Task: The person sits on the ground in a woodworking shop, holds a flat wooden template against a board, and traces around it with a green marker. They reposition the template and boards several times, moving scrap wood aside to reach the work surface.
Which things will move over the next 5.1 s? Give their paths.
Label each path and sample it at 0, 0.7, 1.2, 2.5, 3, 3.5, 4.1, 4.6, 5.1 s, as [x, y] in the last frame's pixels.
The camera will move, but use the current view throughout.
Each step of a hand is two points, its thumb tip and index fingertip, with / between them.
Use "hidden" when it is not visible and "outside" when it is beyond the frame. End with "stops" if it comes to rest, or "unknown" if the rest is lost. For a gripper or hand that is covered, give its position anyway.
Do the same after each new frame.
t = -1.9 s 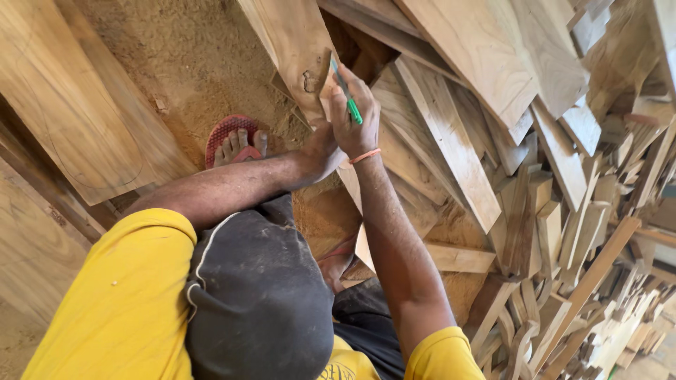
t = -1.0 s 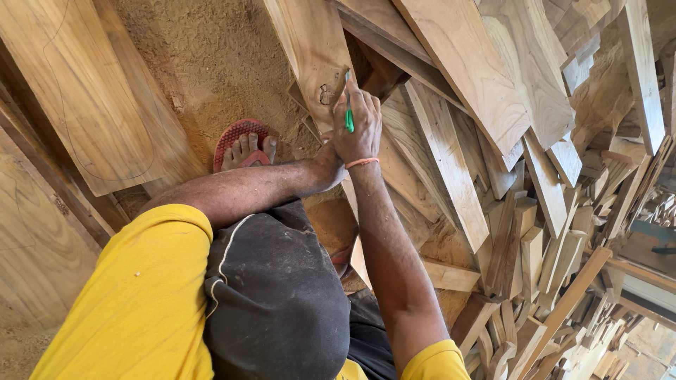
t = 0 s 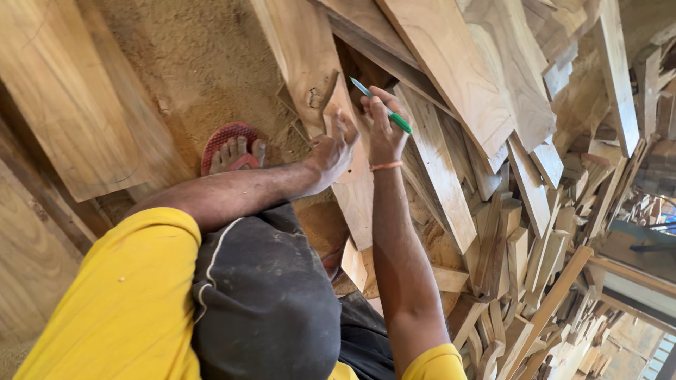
green marker pen: [382, 107] [367, 102] [371, 123] [320, 211] [311, 185] [315, 168] [325, 170] [344, 215] [372, 206]
flat curved wooden template with a hole: [344, 127] [338, 128] [337, 134] [326, 135] [329, 134] [338, 147] [343, 143] [338, 144] [319, 176]
left hand: [333, 154]/[342, 132] [325, 151]/[338, 131] [309, 136]/[334, 125] [307, 146]/[333, 128] [303, 137]/[317, 131] [337, 143]/[333, 127] [339, 141]/[337, 129] [318, 138]/[340, 121] [297, 177]/[323, 151]
right hand: [377, 100]/[371, 91] [364, 96]/[358, 86] [365, 115]/[359, 107] [321, 200]/[324, 194] [310, 182]/[314, 174] [311, 156]/[318, 142] [319, 159]/[324, 144] [342, 201]/[342, 193] [369, 195]/[372, 183]

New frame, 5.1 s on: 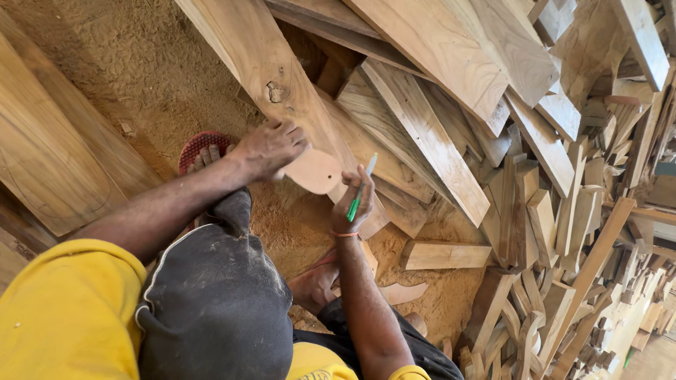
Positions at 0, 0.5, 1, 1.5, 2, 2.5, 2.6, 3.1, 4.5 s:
green marker pen: [361, 189] [331, 180] [391, 218] [354, 195] [300, 162] [315, 187] [321, 182] [349, 155] [313, 182]
flat curved wooden template with a hole: [304, 167] [304, 183] [400, 199] [375, 189] [345, 177] [307, 161] [308, 158] [315, 145] [257, 163]
long wooden board with a dark knot: [287, 100] [287, 100] [288, 107] [210, 101] [80, 54] [50, 154] stops
reddish wooden board with wavy grain: [438, 44] [438, 44] [438, 44] [438, 44] [438, 44] [438, 44] [438, 44] [328, 118] [312, 170]
left hand: [281, 171]/[303, 141] [296, 198]/[308, 159] [288, 101]/[284, 103] [207, 103]/[219, 115] [78, 60]/[53, 73] [138, 122]/[46, 57] [191, 121]/[125, 44] [220, 79]/[192, 68] [198, 156]/[194, 137]
right hand: [356, 178]/[359, 165] [298, 200]/[330, 164] [380, 202]/[393, 203] [388, 191]/[387, 187] [279, 173]/[289, 140] [284, 198]/[309, 169] [288, 193]/[318, 165] [305, 179]/[345, 139] [291, 195]/[306, 171]

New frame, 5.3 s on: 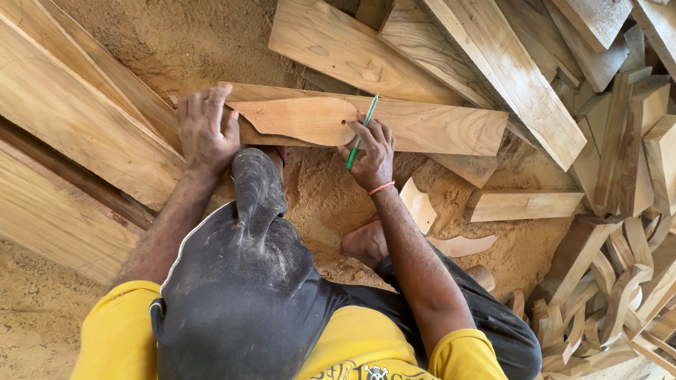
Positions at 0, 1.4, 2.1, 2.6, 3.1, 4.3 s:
green marker pen: [361, 132] [261, 86] [362, 95] [364, 142] [342, 171] [305, 159]
flat curved wooden template with a hole: [296, 120] [314, 115] [296, 118] [288, 118] [291, 116] [311, 118]
reddish wooden board with wavy grain: [343, 120] [360, 126] stops
left hand: [238, 114]/[229, 86] [296, 148]/[302, 126] [288, 144]/[306, 129] [272, 143]/[301, 130] [282, 145]/[301, 129] [298, 131]/[300, 116]
right hand: [340, 149]/[352, 122] [253, 87]/[247, 88] [352, 94]/[350, 96] [357, 137]/[356, 137] [335, 166]/[338, 160] [290, 155]/[288, 145]

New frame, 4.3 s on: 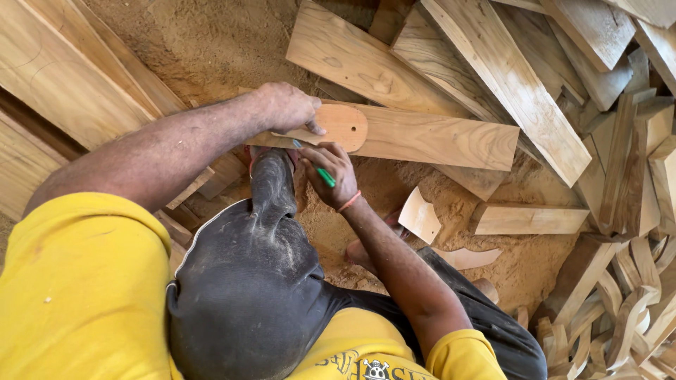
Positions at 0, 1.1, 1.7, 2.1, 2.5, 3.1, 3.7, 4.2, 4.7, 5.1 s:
green marker pen: [315, 165] [267, 157] [274, 157] [377, 174] [341, 156] [397, 141] [404, 154] [400, 159] [399, 154] [400, 154]
flat curved wooden template with a hole: [322, 126] [320, 126] [321, 127] [320, 128] [326, 169] [371, 149] [356, 144] [346, 144] stops
reddish wooden board with wavy grain: [378, 133] [378, 133] [378, 133] [378, 133] [378, 133] [278, 123] [255, 125] stops
left hand: [309, 137]/[312, 124] [295, 135]/[318, 132] [293, 132]/[318, 132] [291, 153]/[314, 126] [311, 185]/[335, 141] [213, 150]/[240, 89] [303, 144]/[303, 118] [299, 135]/[294, 118] [297, 137]/[291, 104] [315, 161]/[329, 148]
right hand: [301, 160]/[299, 150] [252, 147]/[249, 124] [265, 152]/[269, 140] [363, 159]/[359, 153] [331, 191]/[338, 148] [378, 178]/[389, 131] [365, 170]/[398, 140] [363, 171]/[396, 144] [364, 167]/[396, 139] [366, 167]/[395, 140]

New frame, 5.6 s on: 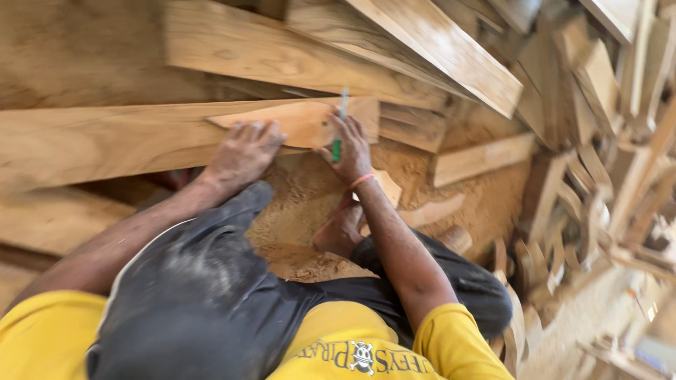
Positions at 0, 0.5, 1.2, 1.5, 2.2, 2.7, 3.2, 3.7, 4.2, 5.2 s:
green marker pen: [340, 127] [349, 130] [349, 75] [303, 86] [245, 98] [242, 103] [308, 99] [359, 118] [345, 160] [288, 160]
flat curved wooden template with a hole: [283, 122] [281, 123] [284, 124] [285, 125] [292, 121] [248, 137] [261, 132] [273, 125] [277, 123] [290, 120]
left hand: [270, 152]/[278, 134] [271, 150]/[280, 132] [280, 150]/[290, 131] [282, 150]/[291, 129] [274, 151]/[278, 129] [243, 160]/[260, 139] [247, 159]/[267, 141] [259, 148]/[283, 134] [268, 152]/[285, 134] [259, 128]/[262, 123]
right hand: [314, 149]/[331, 113] [324, 145]/[340, 117] [345, 70]/[333, 71] [298, 82]/[287, 86] [235, 96]/[226, 97] [215, 108]/[220, 106] [293, 97]/[296, 96] [350, 114]/[348, 112] [338, 153]/[338, 148] [274, 153]/[275, 146]

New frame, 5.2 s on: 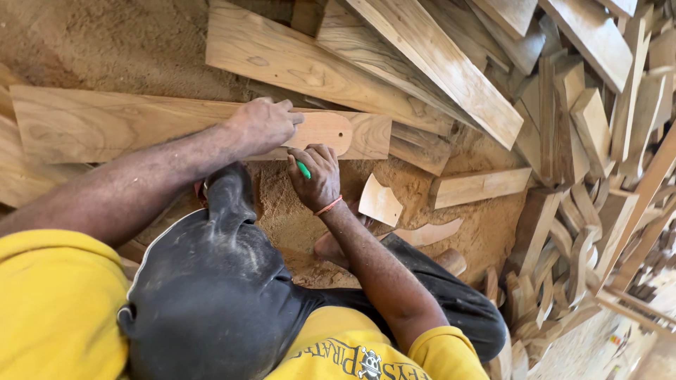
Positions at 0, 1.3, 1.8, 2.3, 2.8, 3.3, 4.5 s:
green marker pen: [301, 167] [262, 147] [282, 164] [328, 124] [349, 118] [387, 154] [322, 149]
flat curved wooden template with a hole: [306, 131] [307, 128] [309, 127] [302, 129] [323, 139] [391, 132] [313, 145]
reddish wooden board with wavy grain: [201, 129] [201, 129] [201, 129] [197, 122] [196, 121] [189, 117] hidden
left hand: [276, 135]/[279, 131] [270, 131]/[295, 123] [274, 133]/[297, 125] [271, 129]/[269, 117] [277, 166]/[267, 86] [253, 162]/[272, 102] [126, 200]/[140, 148]
right hand: [289, 159]/[291, 153] [254, 150]/[248, 128] [276, 161]/[275, 154] [307, 155]/[319, 115] [330, 159]/[340, 124] [384, 134]/[387, 126] [300, 170]/[315, 136]

